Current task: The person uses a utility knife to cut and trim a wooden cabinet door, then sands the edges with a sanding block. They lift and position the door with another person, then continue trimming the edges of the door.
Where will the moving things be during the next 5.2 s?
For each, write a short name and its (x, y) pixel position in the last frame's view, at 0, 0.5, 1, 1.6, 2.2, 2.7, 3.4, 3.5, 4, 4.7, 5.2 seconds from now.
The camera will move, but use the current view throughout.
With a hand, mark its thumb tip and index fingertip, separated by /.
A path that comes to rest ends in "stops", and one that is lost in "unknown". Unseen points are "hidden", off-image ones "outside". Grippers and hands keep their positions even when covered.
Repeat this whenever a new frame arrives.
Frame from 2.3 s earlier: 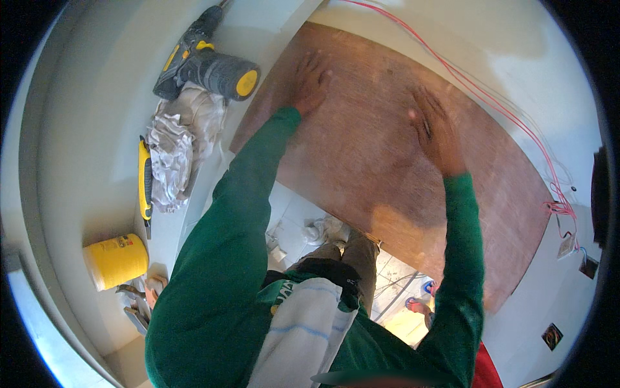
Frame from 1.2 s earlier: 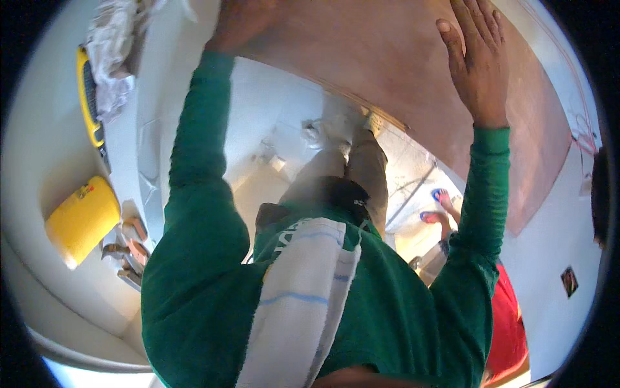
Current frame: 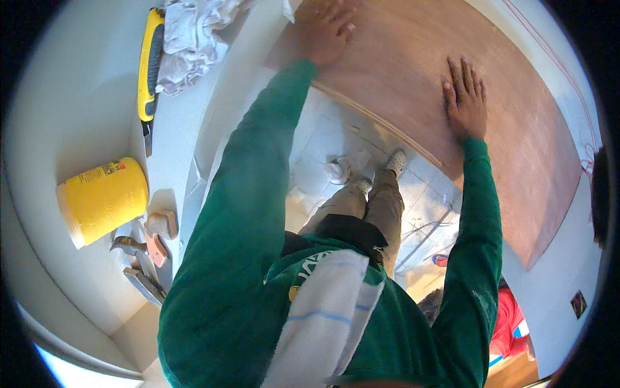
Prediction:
left hand: (350, 26)/(346, 3) (323, 32)/(320, 11) (316, 29)/(313, 13) (307, 13)/outside (491, 115)/(493, 94) (498, 122)/(500, 101) (498, 124)/(497, 99) (498, 125)/(498, 102) (491, 123)/(497, 104) (371, 69)/(364, 55) (347, 10)/outside
right hand: (447, 84)/(451, 59) (449, 61)/(454, 40) (449, 30)/(455, 13) (427, 182)/(428, 171) (506, 253)/(507, 242) (517, 244)/(521, 237) (515, 250)/(521, 238) (514, 243)/(519, 230) (502, 221)/(496, 210) (469, 212)/(458, 203) (533, 103)/(554, 78)

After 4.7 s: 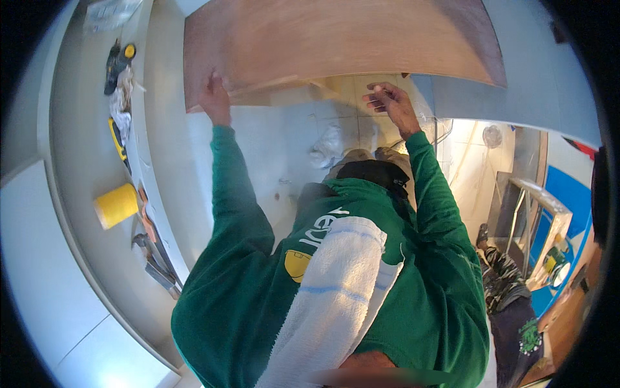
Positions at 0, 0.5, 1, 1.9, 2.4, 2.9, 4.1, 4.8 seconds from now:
left hand: (217, 71)/(214, 67) (191, 56)/(186, 47) (215, 56)/(206, 49) (208, 58)/(203, 50) (207, 58)/(203, 50) (218, 55)/(211, 52) (234, 137)/(235, 127) (327, 29)/(329, 8)
right hand: (375, 86)/(368, 90) outside (269, 7)/outside outside outside outside (262, 118)/(259, 113) (374, 155)/(373, 151)

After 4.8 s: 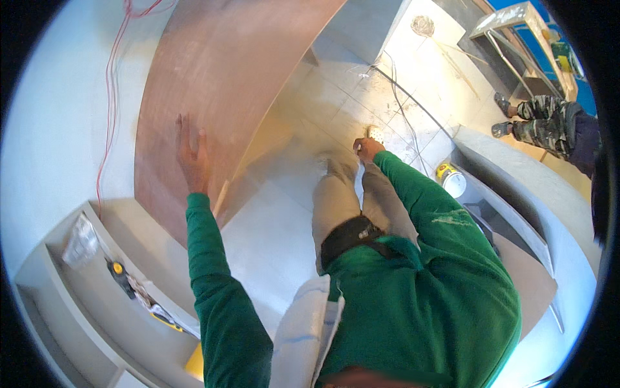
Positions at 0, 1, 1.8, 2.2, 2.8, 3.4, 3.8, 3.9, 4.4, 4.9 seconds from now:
long wooden strip: (312, 57) (296, 19) (300, 16) (311, 20) (306, 75) stops
left hand: (203, 129)/(187, 113) (190, 130)/(172, 123) (167, 160)/(160, 152) (167, 166)/(160, 158) (165, 181)/(156, 178) (186, 198)/(175, 200) (165, 159)/(155, 163) (164, 156)/(154, 160) (180, 171)/(174, 174) (188, 163)/(180, 163)
right hand: (358, 153)/(354, 149) (305, 42)/(307, 35) (314, 26)/(312, 16) (311, 30)/(303, 17) (298, 51)/(291, 42) (299, 43)/(297, 39) stops

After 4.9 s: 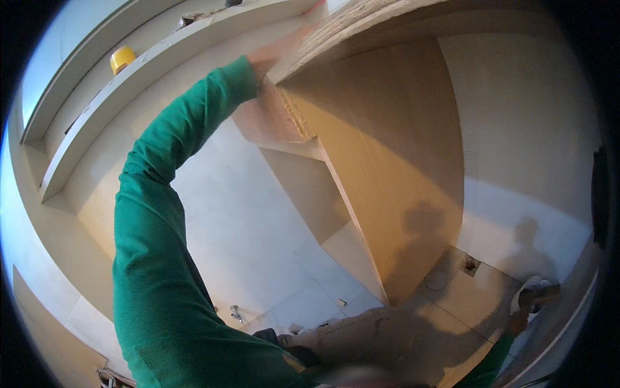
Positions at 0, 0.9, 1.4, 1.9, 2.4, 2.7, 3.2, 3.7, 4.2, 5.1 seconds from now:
left hand: (336, 43)/(346, 58) (355, 23)/(377, 42) (347, 14)/(371, 36) (350, 22)/(369, 43) (347, 26)/(361, 47) (327, 30)/(340, 51) (273, 50)/(287, 68) (234, 77)/(249, 93) (262, 63)/(275, 81) (350, 6)/(358, 8)
right hand: (519, 310)/(525, 305) (443, 207)/(459, 180) (294, 113)/(312, 83) (388, 225)/(395, 208) (403, 262)/(402, 254) (430, 265)/(428, 257) (461, 285)/(463, 277) (458, 286)/(458, 279) (455, 285)/(456, 279) (435, 292)/(435, 290)

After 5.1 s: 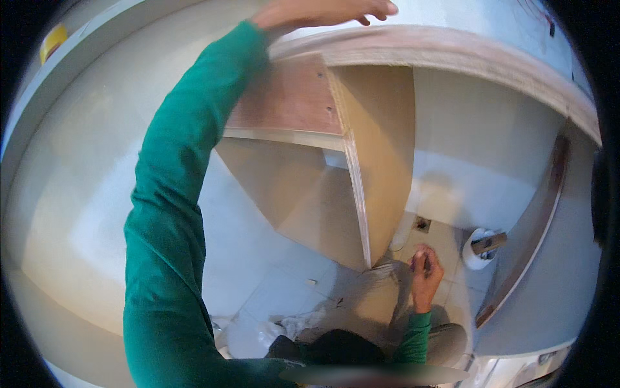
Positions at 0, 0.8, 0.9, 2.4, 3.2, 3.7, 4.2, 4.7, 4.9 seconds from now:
yellow and black utility knife: hidden hidden hidden hidden hidden (95, 10) (124, 39) outside outside
left hand: (391, 8)/(381, 6) (343, 98)/(327, 56) (343, 97)/(327, 56) (333, 76)/(323, 58) (342, 88)/(335, 64) (353, 122)/(346, 93) (346, 101)/(347, 90) (328, 87)/(335, 77) (357, 52)/(364, 42)
right hand: (420, 251)/(416, 250) (425, 119)/(422, 83) (390, 78)/(377, 46) unknown

